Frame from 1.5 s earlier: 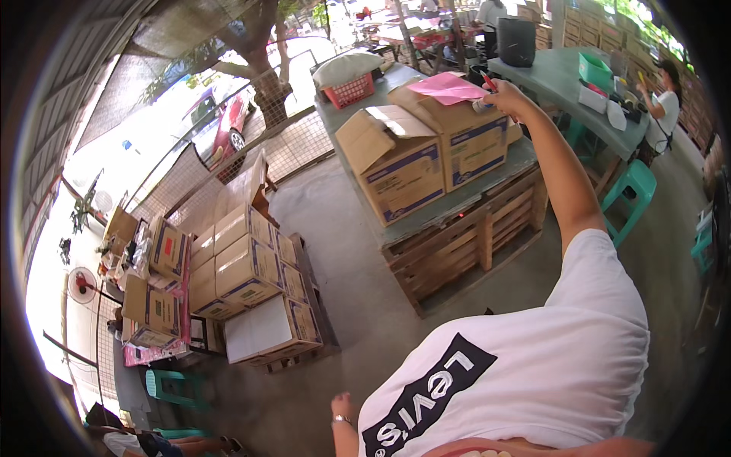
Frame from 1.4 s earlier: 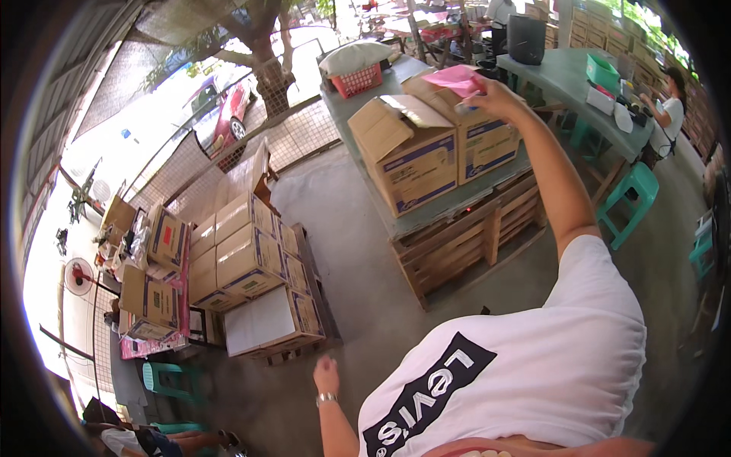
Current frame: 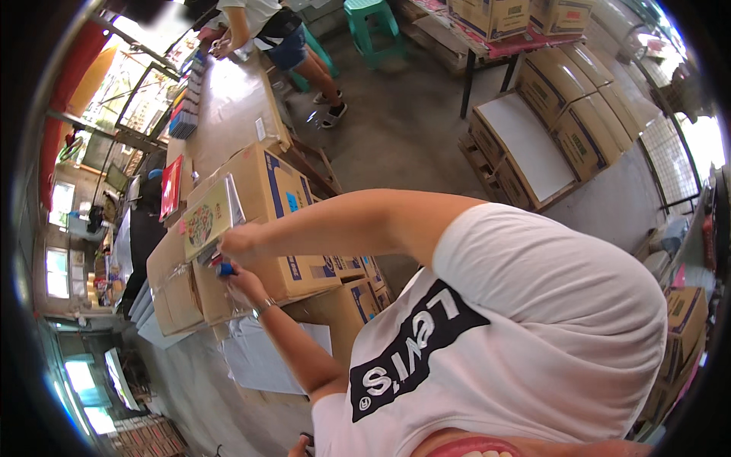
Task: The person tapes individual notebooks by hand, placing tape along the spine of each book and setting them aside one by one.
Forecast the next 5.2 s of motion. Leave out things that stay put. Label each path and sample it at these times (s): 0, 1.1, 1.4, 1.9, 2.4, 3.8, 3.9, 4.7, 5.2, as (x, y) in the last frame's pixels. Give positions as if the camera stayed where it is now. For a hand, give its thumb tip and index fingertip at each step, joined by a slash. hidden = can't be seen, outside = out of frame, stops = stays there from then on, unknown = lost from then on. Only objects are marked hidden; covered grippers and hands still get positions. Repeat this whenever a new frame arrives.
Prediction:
purple spiral notebook: hidden hidden hidden hidden hidden (440, 2) (440, 2) outside outside
left hand: (234, 244)/(219, 254) (270, 70)/(267, 70) (305, 28)/(307, 29) outside outside outside outside outside outside
right hand: (242, 242)/(240, 238) (386, 24)/(383, 23) outside outside outside (460, 9)/(467, 10) (460, 10)/(467, 12) outside outside

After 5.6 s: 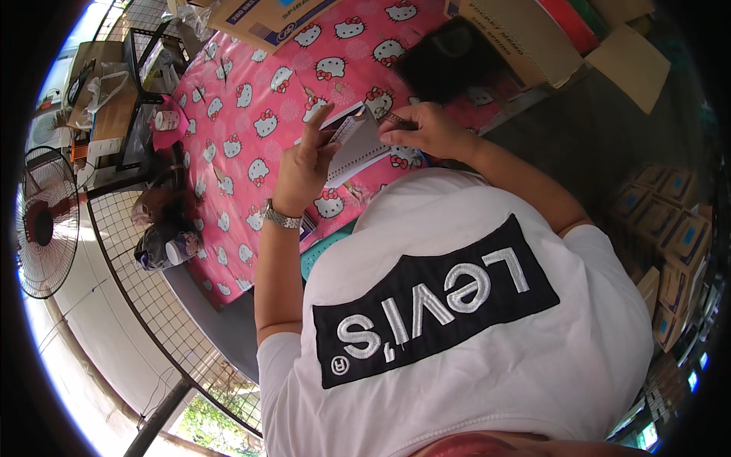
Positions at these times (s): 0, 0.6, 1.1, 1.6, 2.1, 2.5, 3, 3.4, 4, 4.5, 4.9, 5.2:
left hand: (332, 146)/(329, 107) (339, 153)/(329, 112) (351, 159)/(348, 137) (344, 145)/(337, 134) (345, 140)/(340, 132) (350, 143)/(344, 134) (348, 143)/(341, 137) (352, 140)/(342, 133) (348, 143)/(342, 120) (344, 141)/(340, 130) (350, 139)/(344, 128) (353, 140)/(343, 124)
right hand: (384, 141)/(384, 134) (362, 147)/(374, 131) (371, 141)/(361, 116) (395, 118)/(383, 94) (372, 121)/(354, 112) (371, 127)/(358, 124) (364, 135)/(354, 128) (367, 136)/(356, 126) (363, 134)/(350, 120) (368, 136)/(366, 128) (378, 134)/(364, 118) (373, 128)/(362, 117)

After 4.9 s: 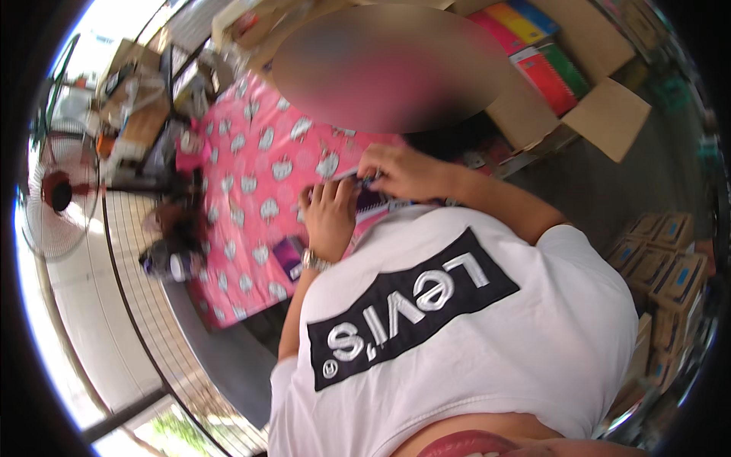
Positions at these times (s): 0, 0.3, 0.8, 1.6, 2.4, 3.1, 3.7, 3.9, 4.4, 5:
purple spiral notebook: (356, 194) (344, 198) (348, 195) (343, 198) (347, 198) (347, 192) (339, 194) (340, 195) (340, 200) (333, 182)
small dark green block: hidden hidden hidden (351, 183) (357, 178) (429, 107) (335, 182) (337, 181) (329, 188) hidden
left hand: (351, 192)/(347, 182) (353, 193)/(347, 179) (350, 196)/(345, 182) (345, 199)/(334, 189) (344, 199)/(334, 183) (344, 197)/(338, 186) (339, 204)/(325, 195) (336, 206)/(324, 194) (326, 200)/(320, 191) (310, 199)/(304, 193)
right hand: (375, 190)/(364, 175) (370, 184)/(361, 175) (385, 127)/(384, 119) (361, 175)/(341, 175) (369, 185)/(348, 178) (414, 120)/(422, 106) (352, 187)/(334, 187) (353, 186)/(334, 183) (345, 181)/(329, 175) (409, 201)/(404, 174)

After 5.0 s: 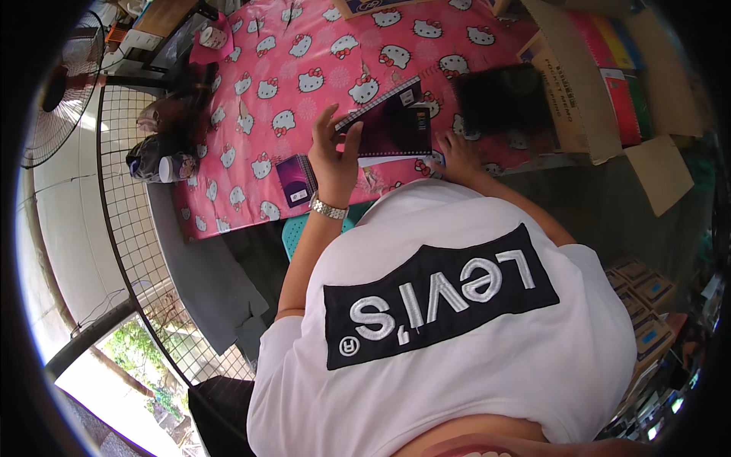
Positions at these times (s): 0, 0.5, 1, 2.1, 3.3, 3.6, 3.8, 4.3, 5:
blue-handled pliers: (441, 163) (467, 139) (368, 152) (445, 150) stops
purple spiral notebook: (383, 112) (380, 113) (382, 106) (293, 178) stops
purple spiral notebook: hidden hidden hidden (399, 132) (377, 124) (378, 124) (381, 123) (380, 123) (382, 130)
left hand: (349, 122)/(343, 113) (353, 125)/(347, 116) (351, 131)/(349, 110) (291, 202)/(283, 202) (387, 138)/(402, 125) (388, 145)/(402, 136) (393, 142)/(406, 132) (398, 119)/(406, 104) (407, 128)/(409, 108)
right hand: (439, 155)/(444, 126) (454, 146)/(457, 120) (370, 161)/(361, 130) (458, 110)/(466, 100) (440, 162)/(428, 139) (436, 168)/(425, 144) (440, 154)/(432, 128) (446, 125)/(441, 100) (438, 131)/(430, 118)

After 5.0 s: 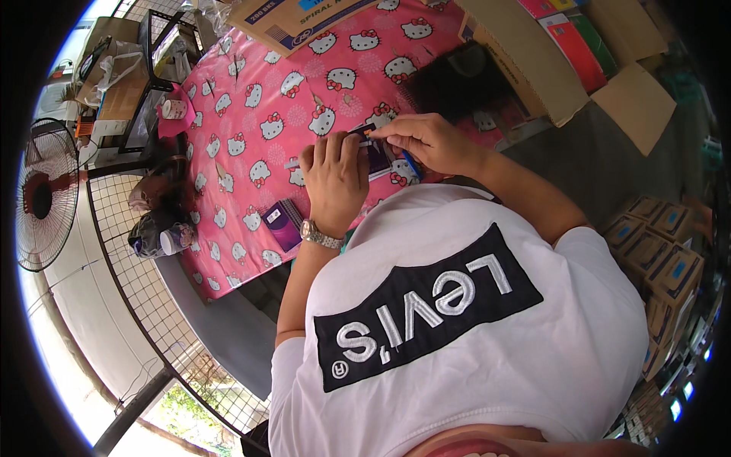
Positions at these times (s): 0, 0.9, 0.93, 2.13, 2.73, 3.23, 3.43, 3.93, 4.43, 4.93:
blue-handled pliers: (409, 161) (409, 161) (409, 161) (409, 161) (407, 155) (366, 179) (325, 200) (292, 210) (405, 172) (408, 176)
purple spiral notebook: (352, 153) (343, 159) (343, 158) (345, 156) (337, 141) (339, 144) (340, 141) (283, 144) (287, 225) (282, 225)
small dark green block: hidden (376, 109) (373, 127) (348, 133) hidden hidden hidden hidden hidden hidden
left hand: (360, 152)/(356, 134) (351, 167)/(339, 153) (353, 166)/(341, 153) (324, 160)/(314, 150) (311, 170)/(306, 161) (314, 170)/(310, 158) (315, 169)/(310, 157) (274, 182)/(264, 172) (278, 205)/(272, 197) (292, 228)/(273, 214)
right hand: (389, 148)/(377, 137) (386, 108)/(370, 99) (382, 122)/(366, 116) (357, 146)/(337, 138) (410, 157)/(410, 136) (391, 192)/(374, 152) (357, 210)/(332, 171) (337, 194)/(317, 165) (414, 168)/(408, 144) (411, 121)/(409, 111)

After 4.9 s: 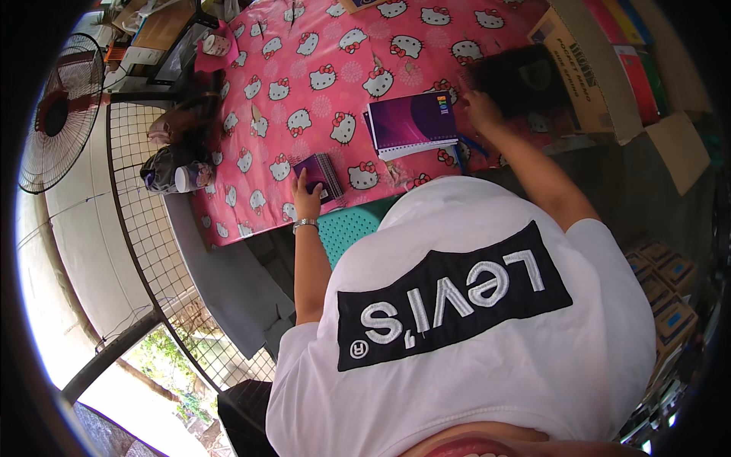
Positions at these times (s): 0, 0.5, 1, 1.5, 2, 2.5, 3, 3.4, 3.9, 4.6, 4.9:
purple spiral notebook: (312, 179) (332, 172) stops
left hand: (321, 185)/(304, 167) (429, 151)/(429, 132) (421, 141)/(427, 127) (410, 121)/(424, 112) (421, 140)/(425, 124) (418, 138)/(428, 126) (415, 134)/(426, 124) (413, 132)/(424, 121) (406, 118)/(428, 92) (422, 106)/(420, 95) (426, 103)/(419, 96)
right hand: (466, 105)/(466, 95) (478, 84)/(471, 78) (471, 125)/(459, 119) (460, 151)/(448, 131) (465, 144)/(450, 129) (465, 143)/(450, 129) (457, 141)/(446, 130) (457, 143)/(446, 131) (476, 107)/(455, 92) (454, 112)/(439, 99) (454, 108)/(438, 95)

